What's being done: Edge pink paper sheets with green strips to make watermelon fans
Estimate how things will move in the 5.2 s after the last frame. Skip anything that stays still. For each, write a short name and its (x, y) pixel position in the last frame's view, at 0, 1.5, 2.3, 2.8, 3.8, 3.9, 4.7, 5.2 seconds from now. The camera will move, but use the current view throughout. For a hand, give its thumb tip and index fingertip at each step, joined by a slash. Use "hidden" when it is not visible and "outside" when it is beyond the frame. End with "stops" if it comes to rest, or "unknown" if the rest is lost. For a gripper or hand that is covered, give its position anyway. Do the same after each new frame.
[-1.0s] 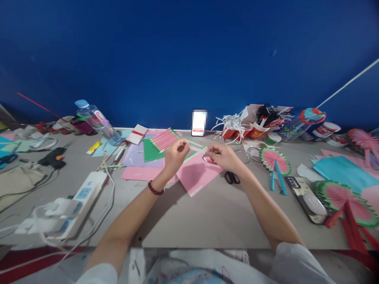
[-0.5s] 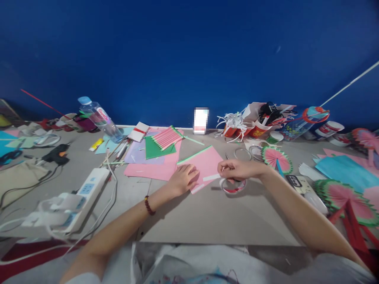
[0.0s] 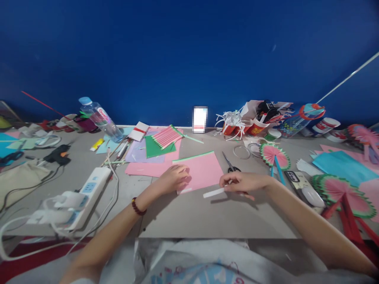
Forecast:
pink paper sheet with green edge: (198, 172) (196, 187) (191, 170) (198, 170) stops
roll of white double-sided tape: (237, 189) (235, 211) (232, 193) (226, 195) (227, 198) stops
left hand: (188, 183)/(189, 181) (206, 181)/(208, 171) (200, 178)/(205, 175) (207, 188)/(213, 181) (190, 180)/(191, 183) (190, 180)/(191, 184) (193, 185)/(192, 187) (191, 185)/(188, 188)
right hand: (224, 191)/(225, 191) (233, 189)/(233, 193) (210, 186)/(211, 185) (212, 178)/(209, 182) (204, 187)/(207, 188) (203, 188)/(206, 188) stops

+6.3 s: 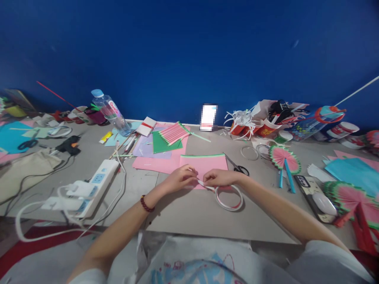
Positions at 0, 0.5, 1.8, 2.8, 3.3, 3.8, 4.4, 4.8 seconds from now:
roll of white double-sided tape: (229, 197) (229, 193) (225, 187) stops
left hand: (196, 179)/(200, 180) (196, 178)/(199, 176) (194, 179)/(197, 174) stops

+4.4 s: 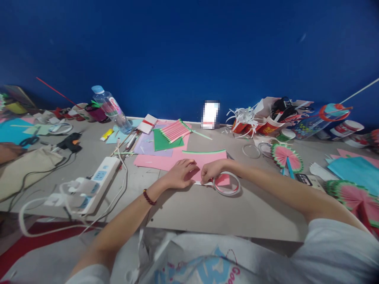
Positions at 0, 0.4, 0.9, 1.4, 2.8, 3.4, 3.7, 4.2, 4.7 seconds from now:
roll of white double-sided tape: (227, 184) (229, 184) (233, 186) (233, 189) (233, 189) (233, 190) (234, 188) (235, 186) (234, 184)
left hand: (195, 182)/(200, 170) (194, 182)/(200, 169) (194, 181)/(200, 170) (194, 181)/(200, 171) (201, 181)/(201, 172) stops
right hand: (203, 185)/(209, 185) (206, 187)/(210, 187) (209, 186)/(214, 186) (209, 186)/(213, 185) (210, 185)/(214, 185) (211, 185)/(215, 185) stops

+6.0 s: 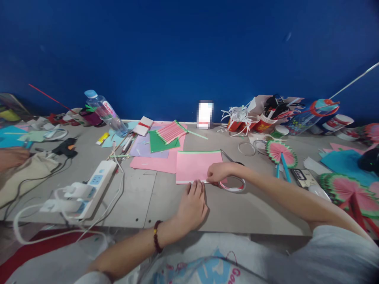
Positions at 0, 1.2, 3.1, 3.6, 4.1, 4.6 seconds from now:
right hand: (210, 181)/(215, 187) (221, 186)/(220, 187) (215, 185)/(219, 188) (216, 183)/(222, 185) (218, 185)/(225, 185) (216, 184)/(219, 183)

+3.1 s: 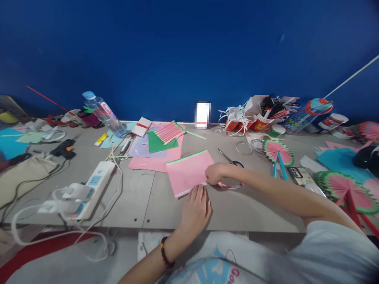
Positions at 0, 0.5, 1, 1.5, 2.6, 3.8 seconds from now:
roll of white double-sided tape: (230, 182) (232, 178) (230, 176) (228, 177) (230, 174) (230, 173)
left hand: (207, 202)/(207, 187) (207, 202)/(207, 185) (206, 202)/(207, 185) (207, 202)/(207, 185) (210, 197)/(210, 182) (219, 199)/(216, 183)
right hand: (213, 185)/(217, 187) (214, 182)/(220, 184) (216, 185)/(223, 184) (215, 183)/(218, 183) (219, 182)/(228, 183) (217, 181)/(222, 178)

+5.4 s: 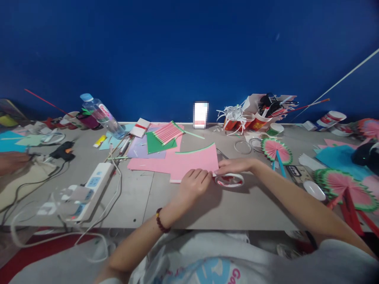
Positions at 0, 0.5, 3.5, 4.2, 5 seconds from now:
pink paper sheet with green edge: (192, 163) (194, 150) (192, 162) (189, 161) (202, 153)
roll of white double-sided tape: (230, 179) (211, 175) (213, 179) (208, 178) (193, 167)
left hand: (208, 177)/(211, 175) (199, 169)/(207, 163) (204, 175)/(209, 171) (202, 173)/(205, 174) (200, 165)/(196, 155)
right hand: (214, 174)/(220, 177) (207, 173)/(203, 168) (232, 185)/(230, 181) (207, 171)/(210, 178) (208, 169)/(206, 169)

